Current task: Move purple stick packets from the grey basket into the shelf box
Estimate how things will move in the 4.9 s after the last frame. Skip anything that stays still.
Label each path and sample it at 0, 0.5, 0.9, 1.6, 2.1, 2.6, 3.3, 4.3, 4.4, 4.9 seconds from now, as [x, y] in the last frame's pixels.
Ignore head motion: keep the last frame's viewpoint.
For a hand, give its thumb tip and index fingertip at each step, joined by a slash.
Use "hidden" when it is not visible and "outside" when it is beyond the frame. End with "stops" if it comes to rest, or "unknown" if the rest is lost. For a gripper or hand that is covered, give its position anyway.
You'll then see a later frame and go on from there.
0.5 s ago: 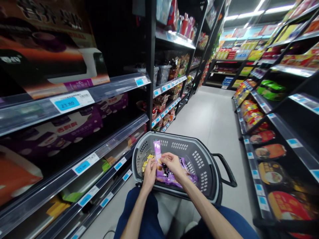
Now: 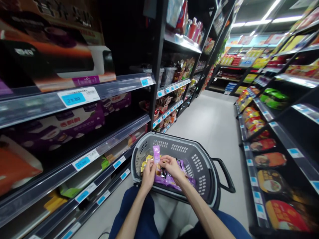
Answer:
purple stick packet: [157, 159] [158, 160] [162, 156] [164, 155] [165, 154] [167, 155] [168, 160] [166, 158] [167, 155] [165, 155]
left hand: [156, 163]/[156, 164] [157, 163]/[156, 165] [162, 167]/[159, 164] [160, 168]/[159, 163] [160, 167]/[163, 167] [159, 165]/[160, 163] [155, 165]/[157, 164] [156, 165]/[156, 165] [156, 165]/[155, 165] [156, 164]/[156, 160]
right hand: [158, 163]/[160, 160] [159, 163]/[161, 159] [162, 156]/[164, 156] [167, 151]/[168, 151] [166, 153]/[170, 151] [161, 158]/[163, 156] [159, 167]/[164, 161] [159, 165]/[163, 161] [161, 160]/[164, 160] [164, 154]/[163, 159]

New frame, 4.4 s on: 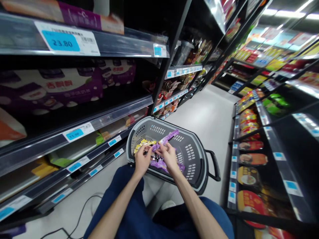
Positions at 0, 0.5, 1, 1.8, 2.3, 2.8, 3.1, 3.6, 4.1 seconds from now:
purple stick packet: [165, 140] [163, 140] [160, 142] stops
left hand: [152, 148]/[151, 148] [152, 147]/[152, 144] [155, 150]/[154, 146] [147, 146]/[149, 143] stops
right hand: [158, 144]/[160, 145] [162, 139]/[160, 144] [163, 138]/[161, 142] [168, 136]/[166, 141] [170, 137]/[171, 141] [160, 144]/[169, 143] [157, 146]/[166, 143] [156, 147]/[161, 145] [161, 143]/[163, 146]

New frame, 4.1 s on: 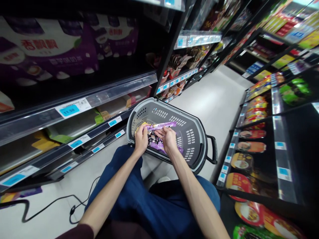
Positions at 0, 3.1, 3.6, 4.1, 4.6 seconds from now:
purple stick packet: hidden hidden hidden [155, 120] [161, 123]
left hand: [146, 127]/[149, 126] [158, 142]/[157, 140] [157, 143]/[157, 141] [159, 135]/[156, 129] [157, 135]/[158, 132]
right hand: [163, 125]/[165, 129] [171, 143]/[173, 142] [167, 139]/[169, 138] [157, 128]/[159, 129] [160, 120]/[167, 119]

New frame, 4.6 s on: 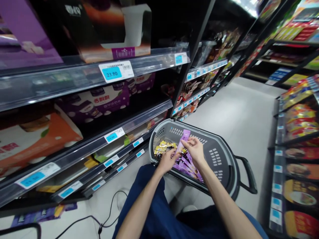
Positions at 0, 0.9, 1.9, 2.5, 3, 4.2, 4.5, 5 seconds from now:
purple stick packet: [182, 143] [183, 146] [181, 141] [180, 141] [181, 142] [184, 136] stops

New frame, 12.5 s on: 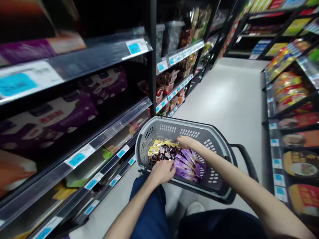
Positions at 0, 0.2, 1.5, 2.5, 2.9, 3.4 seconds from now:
purple stick packet: hidden hidden hidden [174, 137] [169, 142] [170, 143]
left hand: [175, 167]/[173, 168] [176, 164]/[174, 165] [171, 157]/[169, 154] [172, 145]/[172, 143] [170, 141]/[168, 140] [170, 144]/[167, 140]
right hand: [180, 145]/[176, 142] [178, 148]/[174, 143] [182, 157]/[184, 153] [173, 144]/[173, 140] [171, 144]/[171, 143] [171, 146]/[171, 143]

